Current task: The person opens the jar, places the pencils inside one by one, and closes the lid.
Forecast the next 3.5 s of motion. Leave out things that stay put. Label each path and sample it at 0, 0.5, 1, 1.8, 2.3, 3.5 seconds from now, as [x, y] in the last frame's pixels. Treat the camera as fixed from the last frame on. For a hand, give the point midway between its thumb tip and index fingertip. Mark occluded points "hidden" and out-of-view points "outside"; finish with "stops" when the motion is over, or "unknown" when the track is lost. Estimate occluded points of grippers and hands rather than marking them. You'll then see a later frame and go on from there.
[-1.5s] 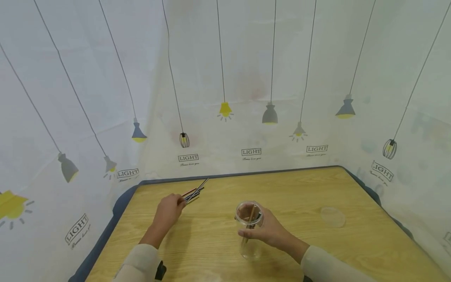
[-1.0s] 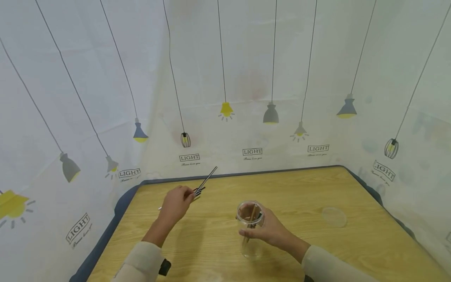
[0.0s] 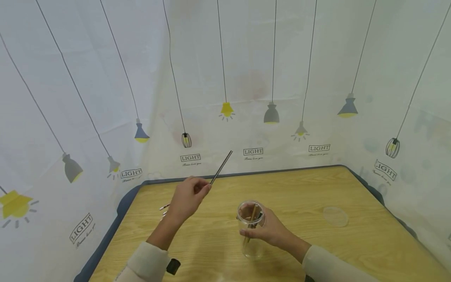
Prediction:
dark green striped pencil: [219, 171] [225, 170] [232, 171] [241, 173] [242, 178] hidden
left hand: [212, 184] [220, 182] [228, 182] [238, 186] [242, 190] [227, 192]

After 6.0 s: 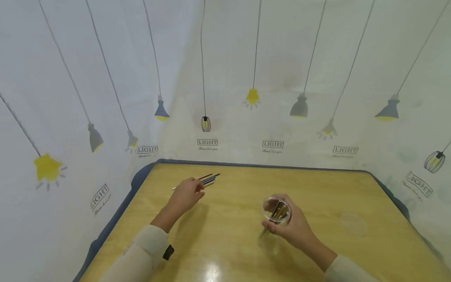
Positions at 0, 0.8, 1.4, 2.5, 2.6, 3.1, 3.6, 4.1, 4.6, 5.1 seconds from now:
yellow pencil: hidden hidden hidden [196, 185] [198, 185] [208, 176] [221, 167] [230, 160] [235, 158] [240, 159]
left hand: [206, 190] [194, 192] [191, 193] [193, 188] [195, 187] [204, 179] [216, 174] [223, 169] [229, 167] [236, 164]

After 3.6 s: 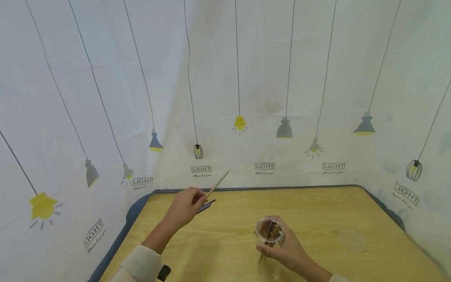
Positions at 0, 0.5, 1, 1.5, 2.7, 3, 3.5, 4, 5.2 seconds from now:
yellow pencil: [214, 189] [221, 182] [225, 179] [229, 180] [246, 177] [252, 178] [259, 178] [265, 183] [267, 190]
left hand: [208, 196] [214, 191] [220, 188] [226, 185] [242, 183] [248, 185] [256, 186] [261, 190] [264, 197]

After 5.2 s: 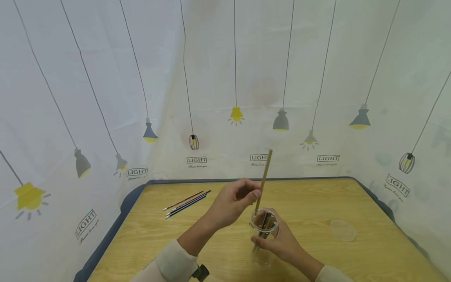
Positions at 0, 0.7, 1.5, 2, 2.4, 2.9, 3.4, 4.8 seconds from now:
yellow pencil: [263, 183] [262, 229] [262, 229] [262, 229] [262, 229] [262, 229] [262, 229] hidden
left hand: [260, 189] [245, 174] [248, 186] [233, 190] [220, 191] [205, 197] [190, 206] [185, 211]

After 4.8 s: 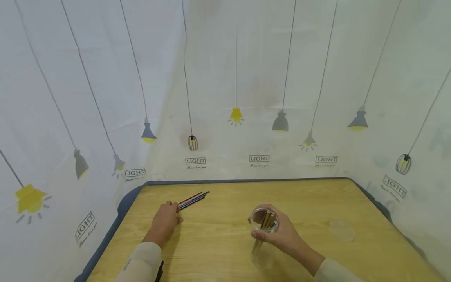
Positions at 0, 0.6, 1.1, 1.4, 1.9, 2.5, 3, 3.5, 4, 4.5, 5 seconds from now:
dark blue striped pencil: [187, 206] [187, 209] [189, 211] [189, 205] [193, 194] [204, 185] [214, 180] [221, 173] [235, 171] [248, 175] [258, 179]
left hand: [183, 213] [184, 214] [183, 213] [181, 209] [189, 200] [199, 193] [208, 189] [215, 184] [231, 181] [245, 187] [256, 192]

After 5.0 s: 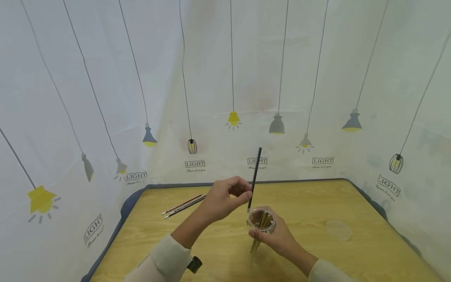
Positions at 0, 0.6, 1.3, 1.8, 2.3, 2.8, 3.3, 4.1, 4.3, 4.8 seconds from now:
dark blue striped pencil: [254, 179] [254, 184] [255, 192] [261, 222] stops
left hand: [251, 191] [252, 194] [253, 200] [244, 188] [238, 187] [230, 189] [215, 193] [193, 204] [186, 208] [179, 215]

